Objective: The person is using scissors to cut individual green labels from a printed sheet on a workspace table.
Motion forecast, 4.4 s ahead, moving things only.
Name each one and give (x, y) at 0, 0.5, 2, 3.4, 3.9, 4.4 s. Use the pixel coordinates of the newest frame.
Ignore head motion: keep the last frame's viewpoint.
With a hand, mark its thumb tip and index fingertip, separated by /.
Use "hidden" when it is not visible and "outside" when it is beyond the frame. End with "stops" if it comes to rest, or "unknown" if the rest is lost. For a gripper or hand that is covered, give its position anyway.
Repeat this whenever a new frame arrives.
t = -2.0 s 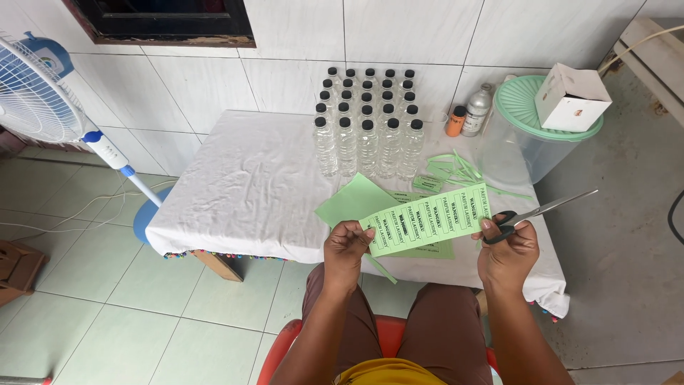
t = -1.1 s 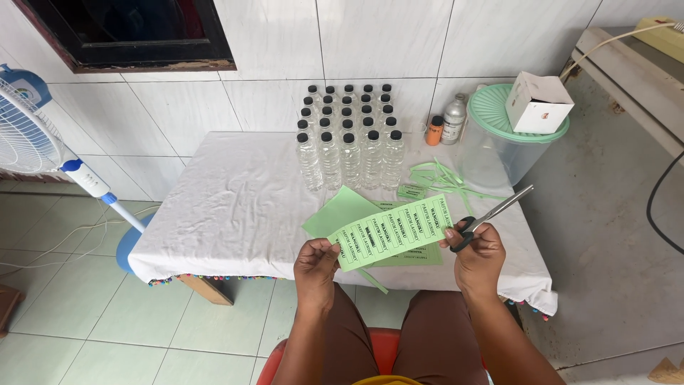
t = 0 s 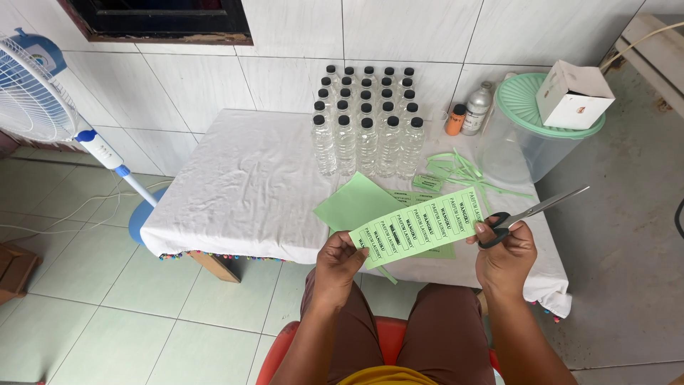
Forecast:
black-handled scissors: (517, 218) (515, 217) (416, 255) (412, 244) stops
green strip of printed labels: (417, 228) (420, 228) (406, 191) (426, 208) stops
left hand: (371, 248)/(363, 240) (365, 245)/(365, 240) (382, 216)/(380, 210) (401, 225)/(397, 220) stops
right hand: (481, 224)/(496, 226) (478, 223)/(492, 225) (408, 264)/(411, 255) (413, 257)/(406, 251) stops

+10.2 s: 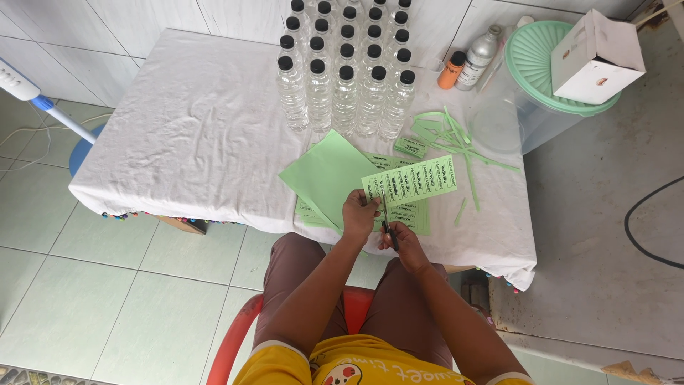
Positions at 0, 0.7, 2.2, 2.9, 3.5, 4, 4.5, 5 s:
green strip of printed labels: (409, 183) (407, 181) (389, 184) stops

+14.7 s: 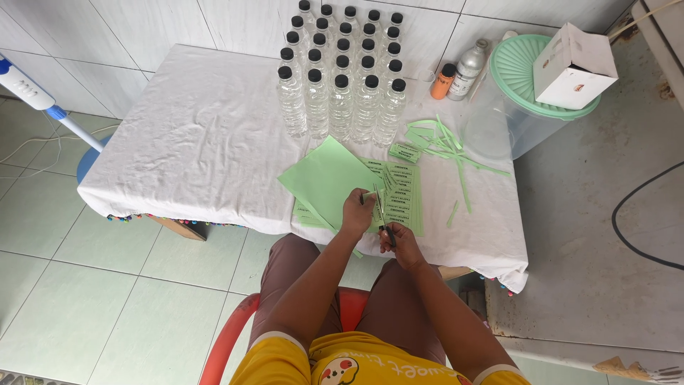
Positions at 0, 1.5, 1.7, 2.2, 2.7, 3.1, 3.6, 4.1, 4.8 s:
black-handled scissors: (385, 225) (385, 224) (385, 223) (385, 223) (385, 223) (397, 215) (409, 216) (433, 209) (433, 206)
green strip of printed labels: (383, 189) (392, 190) (392, 190) (392, 189) (400, 194) (400, 194) (400, 194) (402, 189) (404, 184)
small green label piece: (369, 196) (369, 196) (369, 197) (370, 196) (368, 197) (370, 206) (387, 218) (417, 212) (412, 210)
left hand: (371, 194)/(371, 196) (371, 195)/(371, 197) (371, 195)/(372, 197) (372, 195)/(372, 197) (370, 195)/(370, 197) (364, 201)/(361, 198) (380, 215)/(375, 209) (388, 211)/(382, 201) (382, 203)/(376, 197)
right hand: (381, 230)/(380, 233) (380, 230)/(382, 234) (380, 231)/(382, 234) (380, 231)/(382, 234) (381, 230)/(382, 233) (382, 223)/(389, 217) (393, 220)/(405, 216) (422, 215)/(434, 214) (421, 212)/(432, 212)

